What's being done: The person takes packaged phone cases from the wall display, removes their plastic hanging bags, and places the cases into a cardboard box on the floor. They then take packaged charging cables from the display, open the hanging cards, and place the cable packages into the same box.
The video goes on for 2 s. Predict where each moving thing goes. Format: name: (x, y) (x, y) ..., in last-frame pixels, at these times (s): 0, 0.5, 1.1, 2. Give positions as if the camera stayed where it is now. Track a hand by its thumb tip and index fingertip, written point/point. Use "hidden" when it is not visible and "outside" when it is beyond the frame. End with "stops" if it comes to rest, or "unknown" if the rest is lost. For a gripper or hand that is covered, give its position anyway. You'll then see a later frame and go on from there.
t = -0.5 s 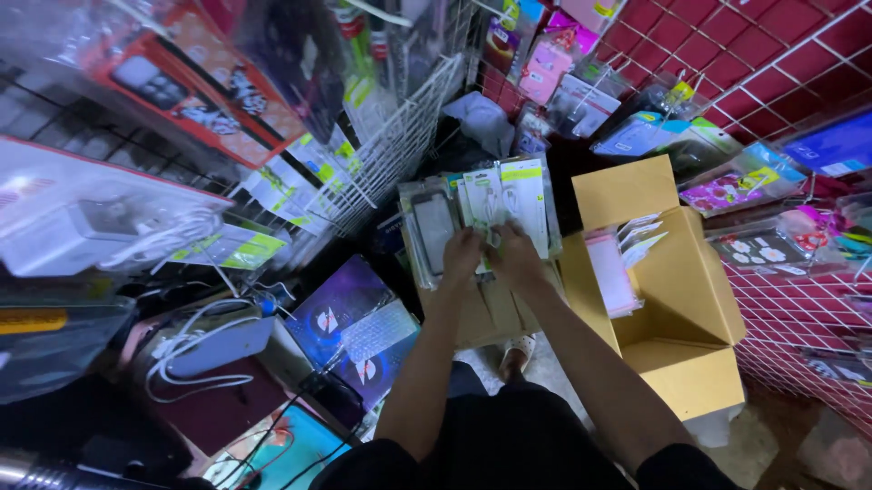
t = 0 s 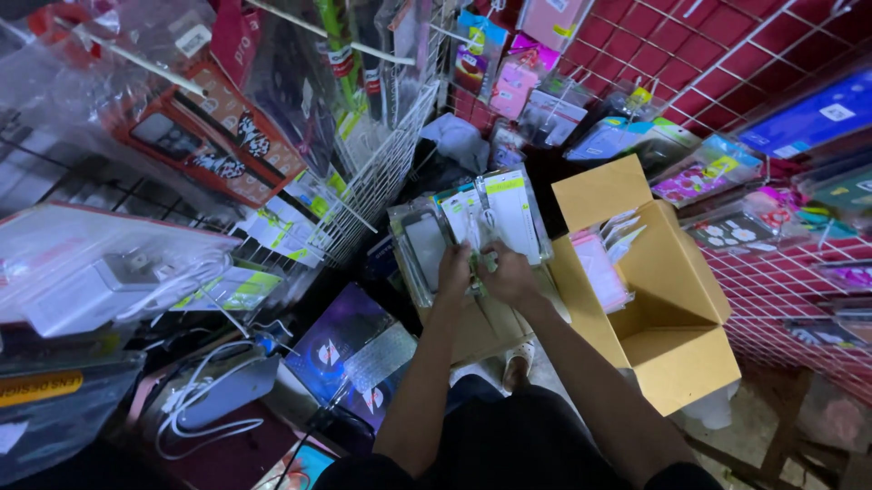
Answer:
white and green cable package: (471, 234) (472, 255) (512, 273) (632, 293)
left hand: (466, 243)/(469, 248) (472, 271)/(475, 265) (515, 293)/(515, 283) (632, 311)/(636, 301)
right hand: (478, 265)/(485, 249) (498, 282)/(494, 255) (535, 294)/(535, 275) (728, 298)/(734, 300)

